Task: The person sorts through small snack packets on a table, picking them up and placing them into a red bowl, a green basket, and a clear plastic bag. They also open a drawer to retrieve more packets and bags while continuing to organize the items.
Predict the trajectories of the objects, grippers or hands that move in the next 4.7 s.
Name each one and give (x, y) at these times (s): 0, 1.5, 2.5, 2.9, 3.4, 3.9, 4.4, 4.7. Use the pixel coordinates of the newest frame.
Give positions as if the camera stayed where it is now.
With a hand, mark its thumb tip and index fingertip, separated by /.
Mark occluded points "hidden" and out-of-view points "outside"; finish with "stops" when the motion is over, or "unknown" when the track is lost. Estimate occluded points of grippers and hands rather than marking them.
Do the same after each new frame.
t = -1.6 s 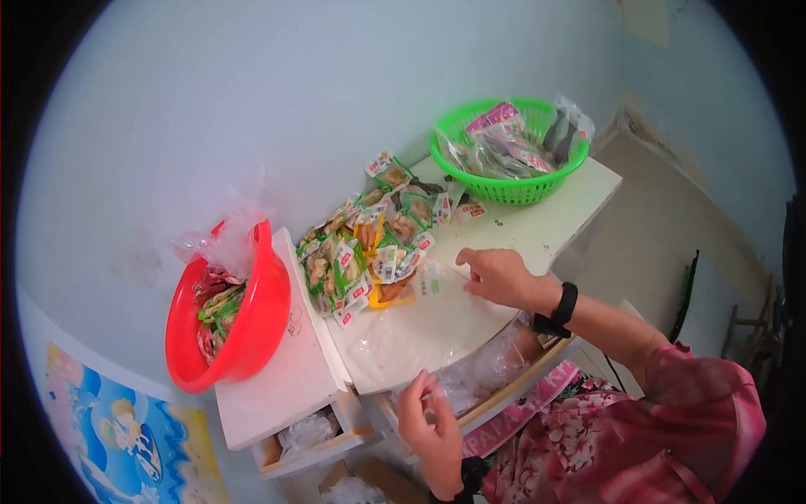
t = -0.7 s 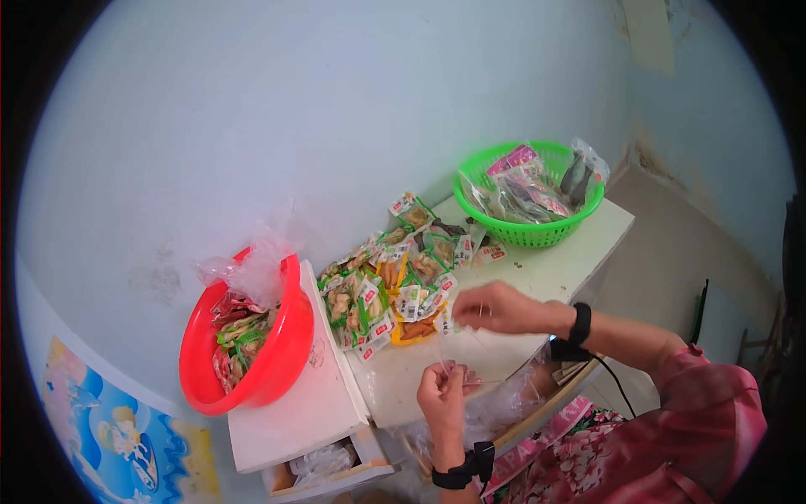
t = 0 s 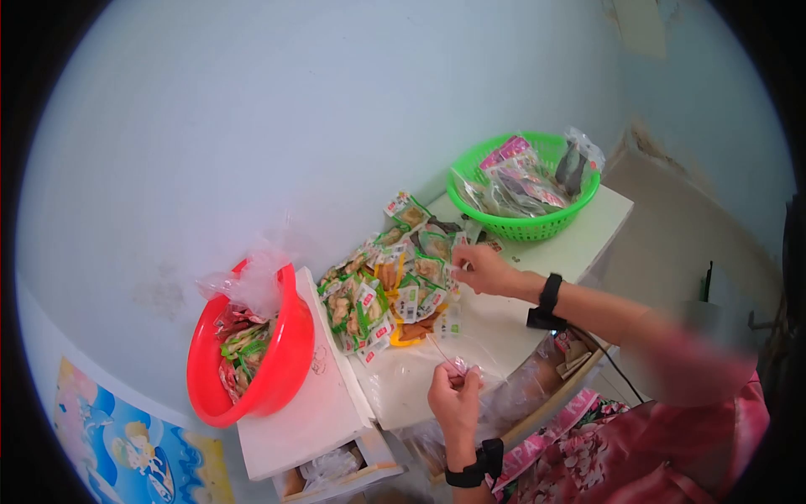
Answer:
clear plastic zip bag: (413, 359) (476, 353) (423, 378) (415, 377) (415, 378) (432, 378) (451, 373) (489, 343)
green-edged snack packet: (436, 270) (495, 346) (418, 402) (416, 402) (417, 402) (416, 401) (421, 402) (446, 388)
green-edged snack packet: hidden hidden (416, 302) (416, 302) (416, 300) (508, 287) (531, 305) (551, 304)
left hand: (474, 368)/(463, 364) (482, 345)/(477, 332) (465, 361)/(455, 345) (470, 365)/(459, 347) (471, 364)/(459, 348) (470, 363)/(459, 348) (479, 359)/(468, 346) (502, 331)/(495, 315)
right hand: (450, 276)/(459, 273) (513, 363)/(510, 359) (485, 349)/(471, 349) (478, 286)/(475, 279) (451, 298)/(442, 294) (539, 295)/(531, 288) (564, 300)/(561, 293) (578, 300)/(575, 295)

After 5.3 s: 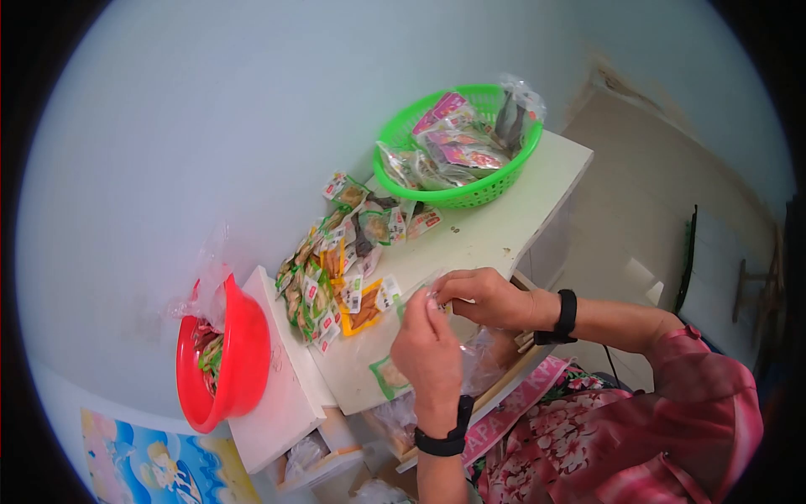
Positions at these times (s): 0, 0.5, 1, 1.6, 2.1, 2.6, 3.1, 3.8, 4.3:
clear plastic zip bag: (394, 340) (392, 345) (408, 333) (461, 307) (461, 307) (461, 307) (461, 307) (446, 302) (416, 334)
green-edged snack packet: (390, 375) (397, 372) (409, 359) (409, 359) (409, 359) (409, 359) (409, 359) (409, 359) (396, 373)
green-edged snack packet: (426, 306) (389, 337) (396, 327) (396, 327) (396, 327) (396, 327) (396, 327) (396, 327) (389, 331)
green-edged snack packet: hidden hidden hidden (305, 302) (364, 333) (447, 345) (497, 306) (499, 294) (418, 344)
left hand: (432, 302)/(427, 289) (453, 304)/(446, 284) (353, 319)/(326, 309) (311, 325)/(296, 317) (348, 358)/(335, 338) (434, 372)/(419, 347) (447, 354)/(437, 340) (467, 322)/(464, 319) (474, 323)/(470, 318)
right hand: (450, 304)/(442, 298) (437, 336)/(429, 328) (476, 293)/(461, 292) (514, 255)/(501, 254) (508, 281)/(496, 273) (479, 329)/(470, 329) (529, 292)/(520, 289) (525, 287)/(514, 281) (451, 322)/(433, 320)

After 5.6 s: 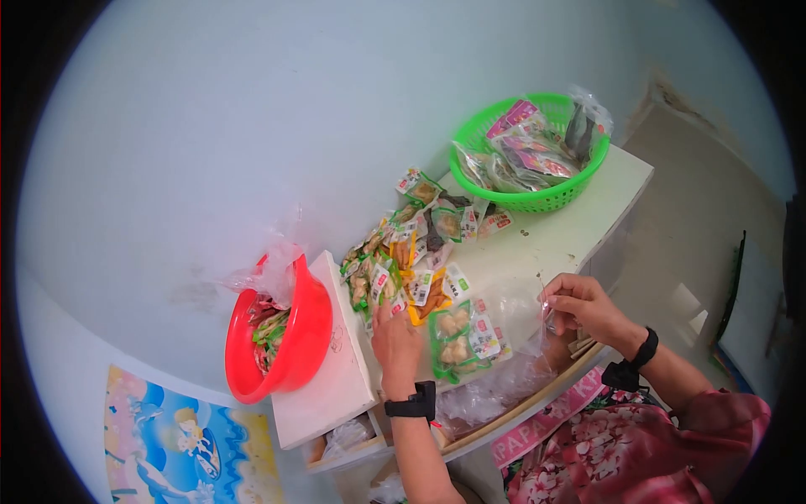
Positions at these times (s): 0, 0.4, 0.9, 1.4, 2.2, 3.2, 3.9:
green-edged snack packet: hidden hidden (363, 277) (366, 265) (590, 288) (503, 319) (486, 321)
left hand: (406, 329)/(401, 313) (368, 294)/(349, 280) (368, 293)/(360, 289) (370, 289)/(363, 281) (516, 353)/(493, 332) (551, 342)/(553, 328) (500, 350)/(472, 323)
right hand: (551, 298)/(545, 302) (555, 285)/(549, 289) (556, 279)/(550, 281) (570, 272)/(563, 273) (601, 296)/(593, 285) (512, 319)/(508, 317) (518, 292)/(507, 279)

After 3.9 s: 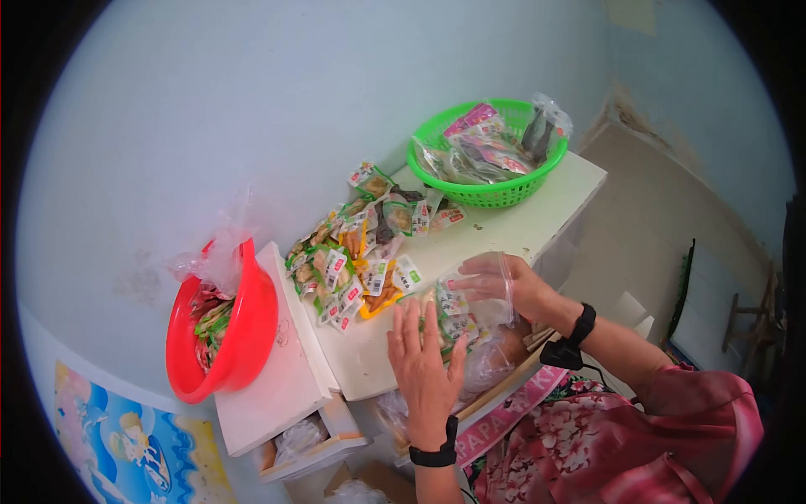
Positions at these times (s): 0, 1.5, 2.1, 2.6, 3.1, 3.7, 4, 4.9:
clear plastic zip bag: (460, 309) (424, 305) (430, 291) (429, 304) (417, 289) (428, 306) (439, 303) (418, 288)
left hand: (460, 337)/(430, 309) (456, 348)/(376, 339) (459, 323)/(422, 302) (455, 333)/(420, 303) (453, 334)/(421, 303) (457, 331)/(420, 298) (456, 322)/(421, 295) (457, 319)/(429, 299)
right hand: (477, 278)/(465, 267) (420, 270)/(373, 251) (484, 258)/(476, 191) (473, 319)/(452, 273) (472, 305)/(444, 274) (468, 320)/(440, 294) (459, 299)/(438, 276) (450, 228)/(433, 222)

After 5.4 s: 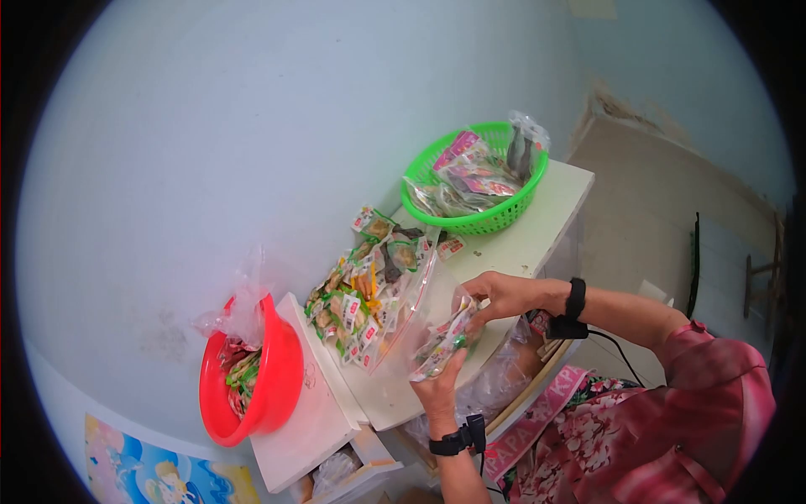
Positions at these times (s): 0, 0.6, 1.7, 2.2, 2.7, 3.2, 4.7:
clear plastic zip bag: (426, 323) (425, 327) (441, 346) (451, 338) (403, 310) (425, 146) (427, 169)
left hand: (461, 346)/(425, 328) (453, 351)/(423, 336) (444, 368)/(419, 353) (447, 350)/(435, 335) (370, 301)/(373, 317) (389, 138)/(394, 149) (414, 394)/(409, 382)
right hand: (468, 331)/(454, 319) (453, 322)/(436, 304) (447, 327)/(453, 323) (447, 325)/(454, 322) (456, 313)/(455, 315) (473, 320)/(471, 322) (469, 311)/(463, 316)

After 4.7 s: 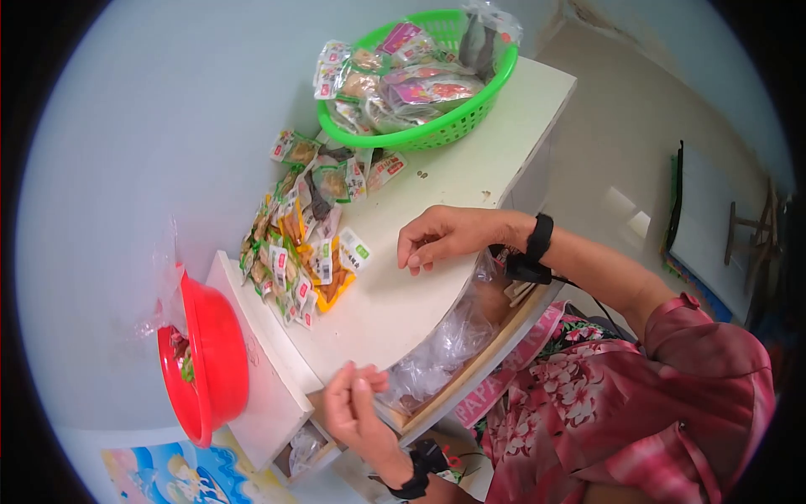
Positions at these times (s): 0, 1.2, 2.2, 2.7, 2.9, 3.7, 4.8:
clear plastic zip bag: hidden (458, 333) (440, 361) (437, 357) (443, 367) (441, 349) (432, 365)
left hand: (357, 380)/(350, 363) (460, 366)/(443, 345) (431, 400)/(403, 380) (400, 410)/(378, 392) (399, 408)/(397, 384) (408, 407)/(409, 401) (366, 418)/(393, 391)
right hand: (413, 265)/(406, 269) (486, 317)/(486, 311) (479, 352)/(476, 341) (476, 299)/(464, 302) (482, 323)/(447, 307) (483, 284)/(474, 293) (473, 321)/(476, 320)

